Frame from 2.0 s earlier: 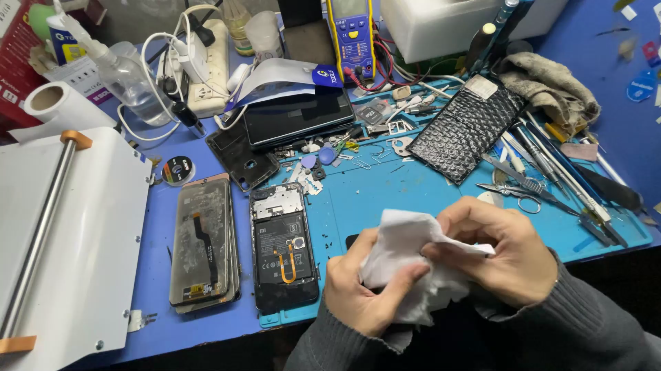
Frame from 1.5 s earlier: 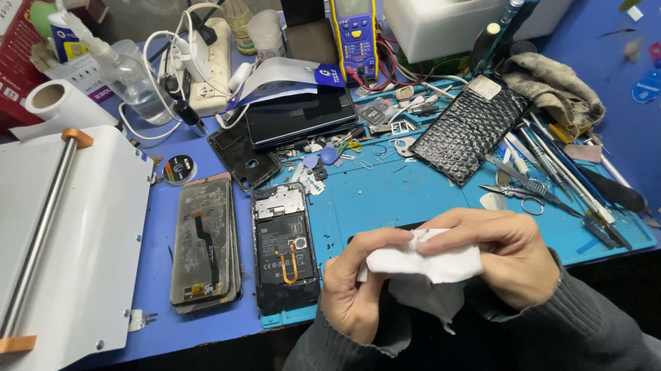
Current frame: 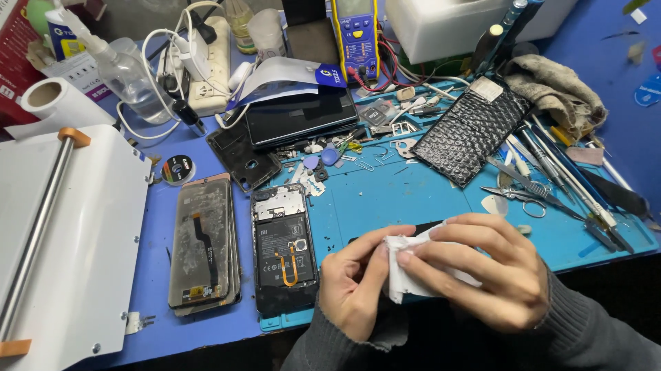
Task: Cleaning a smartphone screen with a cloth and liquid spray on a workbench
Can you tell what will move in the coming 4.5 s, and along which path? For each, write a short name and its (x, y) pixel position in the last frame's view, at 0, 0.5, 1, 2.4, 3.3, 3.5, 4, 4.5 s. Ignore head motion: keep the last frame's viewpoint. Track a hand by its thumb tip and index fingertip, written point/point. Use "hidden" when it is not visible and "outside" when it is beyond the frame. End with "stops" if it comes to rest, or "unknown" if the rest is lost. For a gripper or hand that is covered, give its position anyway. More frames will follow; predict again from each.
white cleaning cloth: (418, 264) (427, 245) (418, 246) (432, 265) hidden hidden (404, 249) (416, 265)
clear spray bottle: (126, 80) (126, 80) (126, 80) (126, 80) (105, 77) (75, 54) outside outside
left hand: (389, 246)/(413, 234) (394, 240)/(401, 231) (398, 259)/(405, 248) (410, 268)/(423, 251) (431, 289)/(409, 293) (421, 286)/(401, 291) (400, 255)/(383, 273) (397, 256)/(388, 283)
right hand: (428, 277)/(407, 256) (482, 279)/(484, 230) (420, 270)/(415, 241) (456, 270)/(439, 225) (89, 59)/(106, 53) (52, 26)/(59, 7) outside/(529, 276) outside/(435, 315)

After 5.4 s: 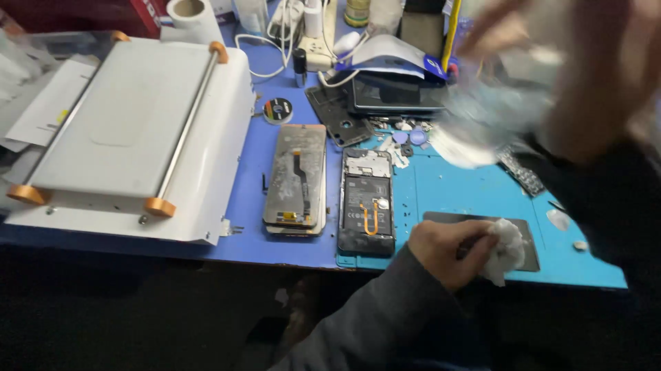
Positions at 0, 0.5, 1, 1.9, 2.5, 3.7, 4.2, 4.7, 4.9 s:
white cleaning cloth: (504, 248) (504, 244) (504, 239) (552, 271) (616, 264) (519, 240) (528, 228) (525, 247) (528, 249)
clear spray bottle: (496, 98) (255, 13) outside hidden hidden hidden hidden hidden hidden
left hand: (492, 239)/(495, 229) (488, 222)/(481, 231) (486, 233)/(495, 220) (531, 273)/(526, 257) (513, 257)/(514, 217) (482, 260)/(503, 204) (485, 260)/(503, 206) (494, 259)/(507, 206) (495, 259)/(506, 208)
right hand: (508, 35)/(497, 38) outside (342, 70)/(341, 22) (552, 278)/(547, 268) (606, 266)/(606, 250) (535, 259)/(507, 240) (530, 259)/(505, 238) (545, 262)/(516, 240) (547, 268)/(518, 246)

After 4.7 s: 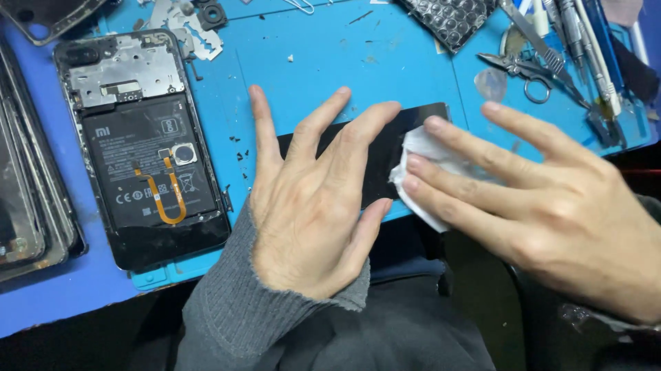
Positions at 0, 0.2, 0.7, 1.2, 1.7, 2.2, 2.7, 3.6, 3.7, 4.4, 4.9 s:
white cleaning cloth: (432, 170) (437, 170) (455, 133) (396, 175) (360, 150) (310, 157) (296, 189) (300, 196) (310, 140) (297, 162) (298, 153)
left hand: (385, 202)/(389, 108) (386, 200)/(389, 110) (382, 205)/(389, 111) (391, 222)/(385, 111) (368, 259)/(270, 141) (359, 242)/(239, 135) (336, 263)/(237, 135) (335, 252)/(244, 132) (343, 251)/(243, 134) (337, 243)/(234, 127) (352, 239)/(237, 131)
right hand: (463, 190)/(416, 160) (465, 197)/(422, 167) (462, 194)/(415, 164) (426, 197)/(371, 173) (393, 200)/(336, 165) (335, 251)/(284, 189) (320, 247)/(276, 194) (322, 248)/(281, 198) (317, 231)/(280, 179) (307, 219)/(272, 165) (305, 217)/(267, 161)

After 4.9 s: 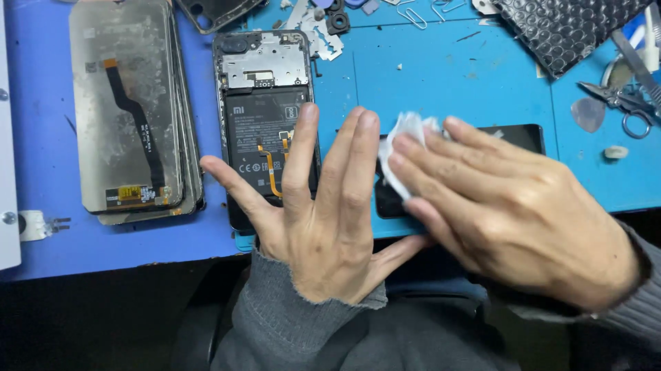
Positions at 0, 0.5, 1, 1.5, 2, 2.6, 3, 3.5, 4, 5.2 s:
white cleaning cloth: (408, 149) (425, 143) (420, 149) (431, 159) (451, 145) (468, 161) (486, 172) (484, 175) (493, 187) outside
black smartphone screen: (459, 170) (459, 170) (459, 170) (459, 170) (459, 170) (459, 170) (459, 170) (459, 170) (459, 170) (646, 154)
left hand: (450, 232)/(367, 122) (457, 234)/(369, 121) (454, 229)/(372, 127) (452, 232)/(370, 129) (463, 236)/(367, 120) (448, 246)/(383, 122) (474, 236)/(435, 142) (440, 261)/(444, 217) (442, 241)/(437, 222) outside
right hand: (402, 207)/(378, 153) (415, 210)/(394, 157) (409, 214)/(388, 157) (435, 225)/(401, 174) (451, 226)/(418, 183) (476, 222)/(442, 182) (503, 223)/(468, 186) (521, 232)/(466, 191) (541, 240)/(473, 207) outside

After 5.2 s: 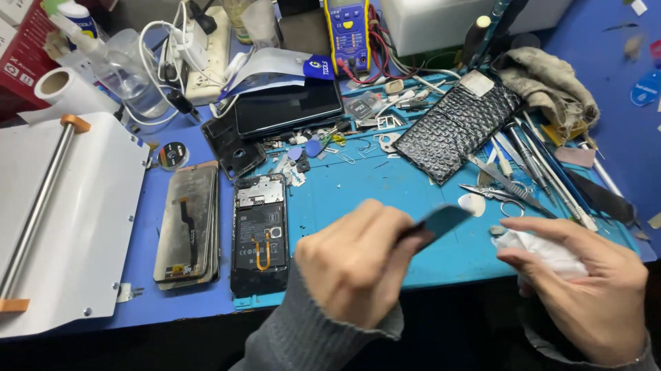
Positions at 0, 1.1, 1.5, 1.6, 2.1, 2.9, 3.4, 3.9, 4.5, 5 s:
white cleaning cloth: (539, 255) (452, 224) (493, 233) (452, 228) (397, 232) (359, 243) (357, 237) (362, 234) (355, 233) (365, 235)
black smartphone screen: (418, 231) (391, 252) (397, 256) stops
left hand: (425, 232)/(404, 232) (366, 283)/(342, 244) (416, 302)/(391, 258) (442, 320)/(416, 255) (394, 269)/(399, 267) (393, 313)/(384, 270) (368, 295)/(382, 267) (367, 294)/(381, 267) (377, 291)/(384, 267) (370, 292)/(385, 269)
right hand: (501, 248)/(503, 224) (422, 211)/(432, 217) (467, 221)/(461, 205) (441, 218)/(432, 207) (414, 270)/(387, 241) (378, 270)/(349, 249) (373, 271)/(340, 243) (378, 272)/(345, 240) (372, 272)/(341, 242) (382, 273)/(348, 242)

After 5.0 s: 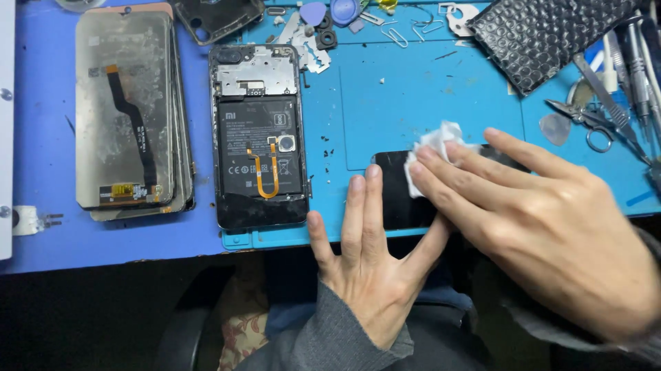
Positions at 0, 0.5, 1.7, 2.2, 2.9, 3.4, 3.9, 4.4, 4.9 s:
white cleaning cloth: (434, 155) (428, 157) (401, 177) (416, 173) (557, 251) (564, 202) (579, 263) (613, 265) (594, 259)
left hand: (420, 231)/(448, 203) (437, 237)/(449, 206) (439, 238)/(430, 208) (435, 218)/(370, 184) (521, 246)/(536, 240) (592, 241)/(548, 195) (576, 253)/(577, 246) (555, 256)/(562, 216) (525, 246)/(499, 176)
right hand: (451, 210)/(406, 164) (447, 212)/(400, 167) (431, 233)/(381, 189) (434, 233)/(396, 190) (536, 282)/(523, 195) (559, 205)/(550, 184) (527, 252)/(528, 210) (566, 261)/(576, 258) (567, 272)/(584, 251)

